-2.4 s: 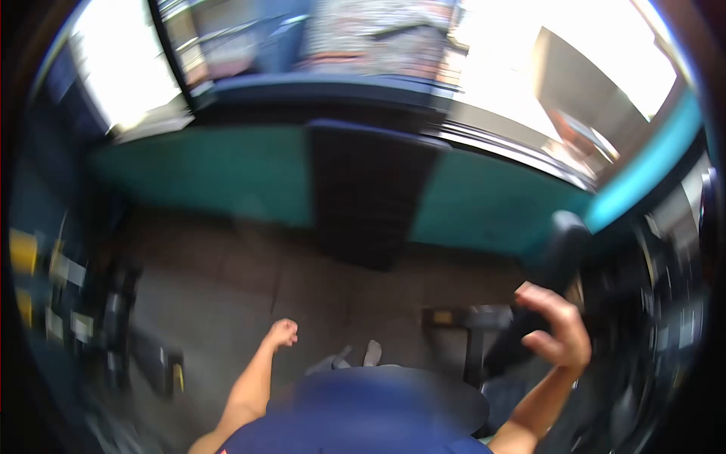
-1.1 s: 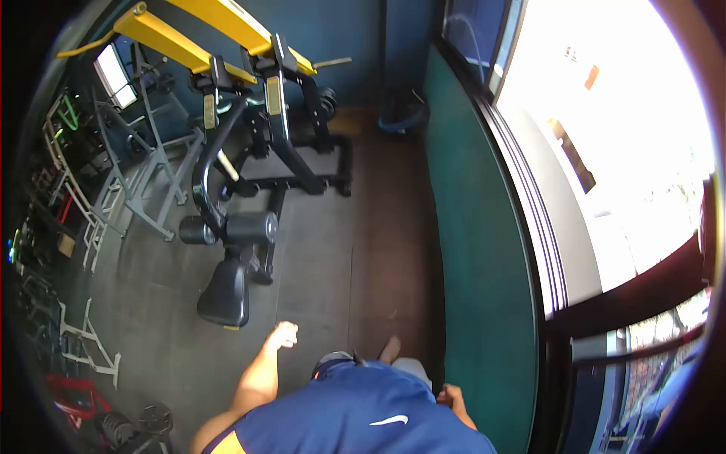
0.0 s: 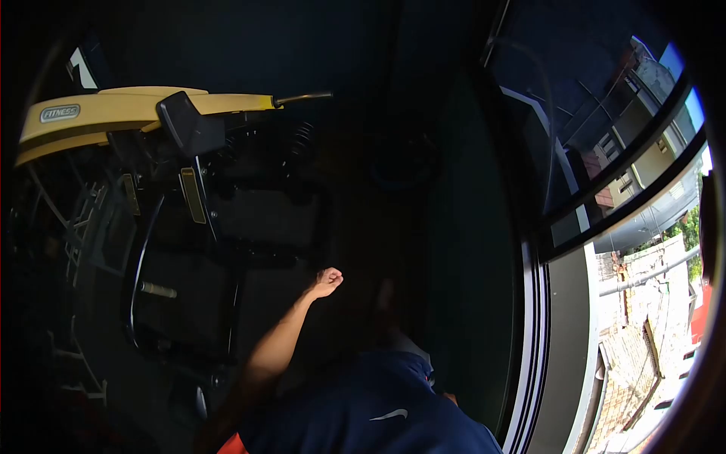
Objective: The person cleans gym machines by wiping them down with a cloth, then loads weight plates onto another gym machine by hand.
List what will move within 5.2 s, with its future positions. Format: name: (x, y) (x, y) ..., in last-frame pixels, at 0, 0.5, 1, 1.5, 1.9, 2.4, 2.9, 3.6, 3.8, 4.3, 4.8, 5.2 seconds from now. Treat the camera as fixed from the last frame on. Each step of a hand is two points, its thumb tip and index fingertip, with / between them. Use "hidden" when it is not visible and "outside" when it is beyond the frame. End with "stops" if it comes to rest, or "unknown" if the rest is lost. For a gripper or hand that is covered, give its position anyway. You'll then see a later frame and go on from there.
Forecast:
black weight plate: (306, 132) (306, 132) (306, 132) (306, 132) (295, 135) (297, 126) (349, 100) (351, 98) (346, 101) (337, 104) (275, 90) (275, 89)
left hand: (341, 279)/(338, 276) (297, 187)/(297, 190) (316, 88)/(305, 104) (317, 90)/(299, 96) (315, 91)/(299, 99) (315, 91)/(299, 101) (311, 101)/(309, 110) (323, 117)/(329, 113) (321, 121)/(324, 117) (315, 126)/(317, 123) (277, 86)/(263, 89) (275, 74)/(264, 76)
right hand: (434, 392)/(434, 395) (421, 160)/(421, 162) (353, 103)/(354, 108) (299, 124)/(302, 125) (287, 126)/(293, 132) (290, 116)/(295, 117) (342, 93)/(340, 92) (355, 65)/(346, 63) (351, 67)/(341, 65) (334, 69)/(327, 69) (280, 74)/(268, 62) (284, 73)/(269, 68)

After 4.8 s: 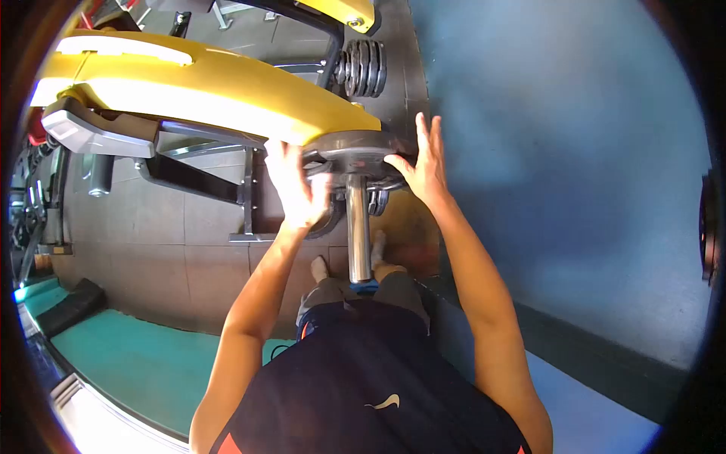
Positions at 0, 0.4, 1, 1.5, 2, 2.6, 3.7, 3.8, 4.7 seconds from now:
black weight plate: (354, 159) (358, 155) (367, 173) stops
black weight plate: (380, 69) (380, 69) (380, 69) (380, 69) (380, 69) (390, 71) outside outside outside
left hand: (322, 174)/(300, 146) (369, 152)/(352, 128) (382, 72)/(369, 66) outside outside outside outside outside outside
right hand: (387, 161)/(422, 116) (400, 166)/(417, 123) (469, 138)/(464, 135) (444, 66)/(439, 75) (378, 46)/(379, 62) (390, 56)/(392, 64) outside outside outside

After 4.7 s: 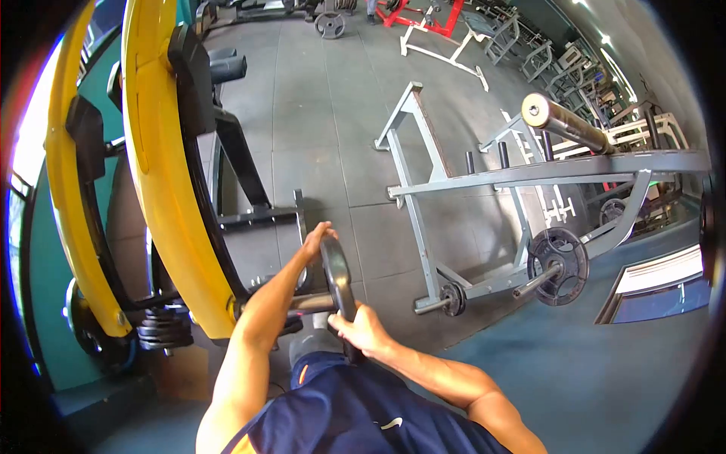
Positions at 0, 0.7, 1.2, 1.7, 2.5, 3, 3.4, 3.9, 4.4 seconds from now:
black weight plate: (340, 293) (291, 310) (245, 319) (245, 319) (245, 319) (245, 319) (245, 319) (245, 319) hidden
left hand: (327, 222)/(334, 242) (236, 240)/(242, 236) (203, 319)/(190, 304) (231, 367)/(199, 361) (206, 429)/(211, 430) (132, 420)/(134, 420) (108, 392)/(111, 392) (59, 300)/(63, 297) (59, 245)/(66, 242)
right hand: (330, 318)/(339, 316) (303, 317)/(296, 308) (292, 341)/(283, 338) (343, 318)/(334, 317) (223, 268)/(232, 254) (67, 322)/(63, 302) (61, 293)/(60, 277) (61, 298)/(63, 291) (59, 286)/(62, 282)

